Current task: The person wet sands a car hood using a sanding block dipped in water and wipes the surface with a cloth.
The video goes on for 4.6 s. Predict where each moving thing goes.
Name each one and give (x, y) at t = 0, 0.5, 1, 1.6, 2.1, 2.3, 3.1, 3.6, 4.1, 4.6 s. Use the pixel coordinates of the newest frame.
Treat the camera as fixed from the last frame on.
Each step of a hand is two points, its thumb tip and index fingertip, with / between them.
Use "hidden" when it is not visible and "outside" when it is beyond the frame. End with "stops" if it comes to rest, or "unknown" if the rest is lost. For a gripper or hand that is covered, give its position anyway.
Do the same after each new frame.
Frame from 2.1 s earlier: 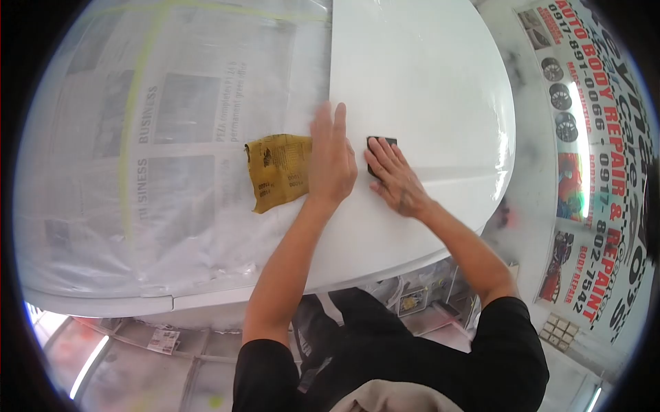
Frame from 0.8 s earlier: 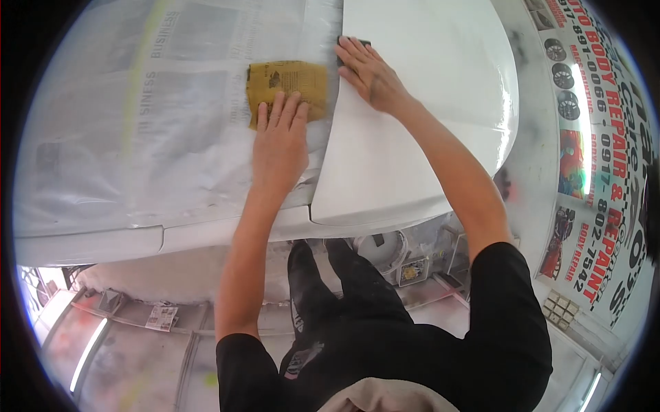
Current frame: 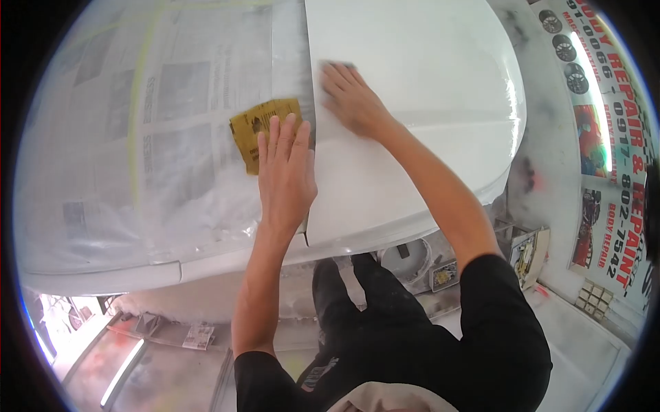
black sanding block: (338, 76) (389, 72) (420, 73) (441, 92) (438, 92) (436, 6) (458, 98) (463, 99) (466, 98) (472, 94)
left hand: (305, 151)/(306, 122) (428, 348)/(495, 217) (428, 119)/(486, 104) (346, 16)/outside stops
right hand: (324, 105)/(321, 83) (383, 94)/(376, 71) (412, 96)/(410, 72) (434, 109)/(429, 85) (431, 108)/(426, 84) (424, 22)/(426, 10) (450, 113)/(448, 89) (457, 118)/(453, 94) (458, 106)/(457, 83) (462, 111)/(463, 88)

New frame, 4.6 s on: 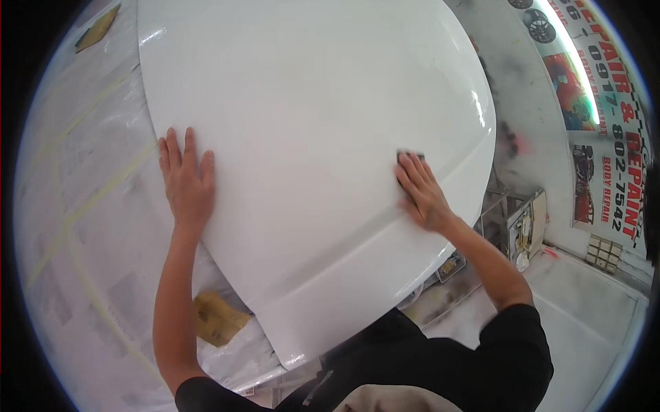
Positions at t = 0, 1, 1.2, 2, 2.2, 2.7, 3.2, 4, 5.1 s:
black sanding block: (410, 168) (424, 149) (420, 59) (434, 146) (439, 76) (447, 93) (455, 104) (434, 180) (331, 83)
right hand: (402, 196)/(396, 167) (413, 177)/(411, 148) (414, 73)/(411, 55) (426, 170)/(425, 144) (434, 89)/(431, 73) (440, 102)/(440, 87) (445, 111)/(447, 102) (413, 201)/(424, 172) (333, 103)/(317, 84)

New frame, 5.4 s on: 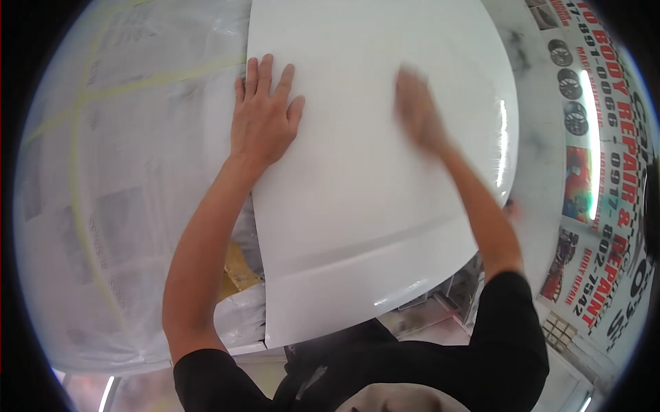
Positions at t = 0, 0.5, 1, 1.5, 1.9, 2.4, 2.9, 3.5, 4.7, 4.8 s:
black sanding block: (409, 79) (391, 53) (373, 39) (367, 33) outside outside outside (294, 4) (398, 92) (394, 9)
left hand: (296, 97)/(289, 66) (298, 99)/(288, 67) (296, 98)/(284, 68) (295, 97)/(285, 69) (290, 93)/(284, 68) (286, 94)/(278, 66) (284, 92)/(277, 65) (277, 92)/(270, 65) (284, 94)/(281, 67) (277, 91)/(275, 64)
right hand: (399, 106)/(400, 82) (381, 77)/(381, 54) (365, 62)/(363, 37) (358, 52)/(356, 31) outside outside outside (287, 23)/(284, 1) (398, 111)/(388, 86) (387, 18)/(383, 6)

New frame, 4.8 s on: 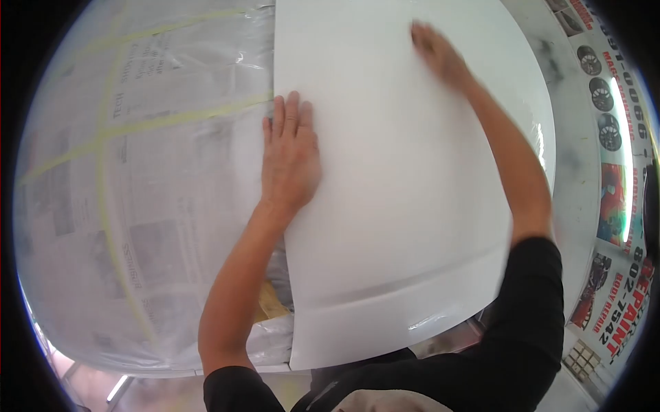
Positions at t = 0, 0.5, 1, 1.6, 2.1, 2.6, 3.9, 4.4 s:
black sanding block: (422, 34) (453, 41) (479, 64) (422, 46) (415, 81) (407, 122) (498, 217) (520, 203)
right hand: (416, 44)/(410, 31) (446, 52)/(447, 41) (471, 73)/(472, 60) (402, 52)/(411, 37) (360, 66)/(370, 50) (376, 126)/(397, 108) (484, 221)/(494, 209) (511, 207)/(516, 196)

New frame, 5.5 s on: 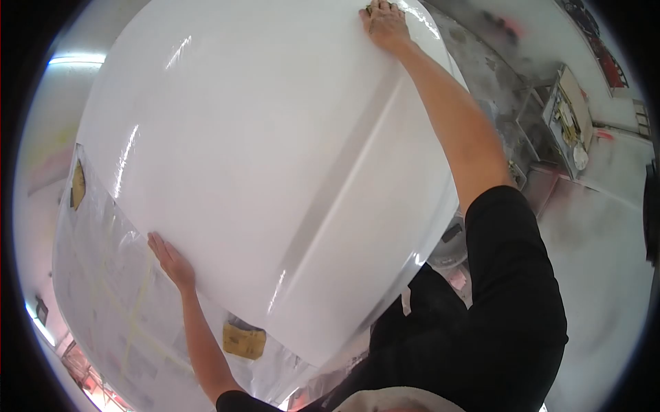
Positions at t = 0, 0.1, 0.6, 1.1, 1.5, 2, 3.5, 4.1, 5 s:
black sanding block: (381, 12) (367, 46) (378, 46) (337, 115) (311, 111) (259, 234) (459, 240) (448, 244) (217, 306)
right hand: (366, 25)/(371, 14) (351, 62)/(354, 42) (361, 62)/(370, 43) (326, 146)/(320, 114) (301, 139)/(294, 116) (258, 253)/(246, 236) (458, 241)/(462, 236) (449, 243)/(451, 237) (279, 240)/(264, 221)

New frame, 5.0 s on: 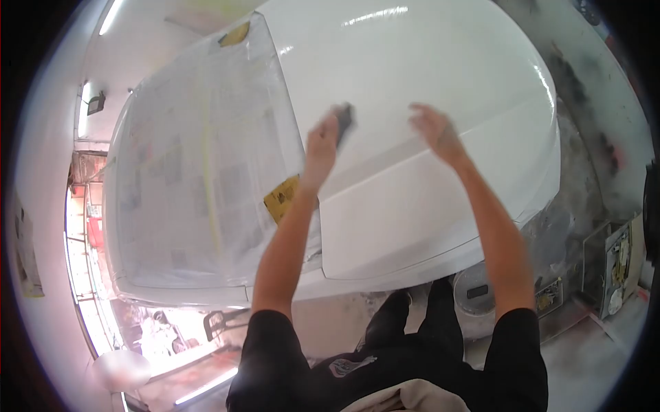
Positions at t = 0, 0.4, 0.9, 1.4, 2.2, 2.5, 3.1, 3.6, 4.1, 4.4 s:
black sanding block: (343, 121) (336, 150) (318, 122) (318, 115) (310, 106) (320, 127) (340, 59) (351, 76) (359, 97) (366, 89)
left hand: (335, 118)/(339, 110) (351, 166)/(343, 144) (333, 136)/(325, 116) (334, 130)/(325, 111) (328, 121)/(319, 106) (335, 139)/(326, 120) (351, 71)/(350, 57) (356, 92)/(359, 78) (363, 112)/(367, 97) (373, 111)/(374, 90)
right hand: (415, 122)/(412, 108) (429, 78)/(432, 63) (427, 76)/(428, 60) (427, 77)/(428, 61) (427, 79)/(429, 61) (427, 78)/(430, 62) (427, 77)/(430, 61) (436, 72)/(434, 58) stops

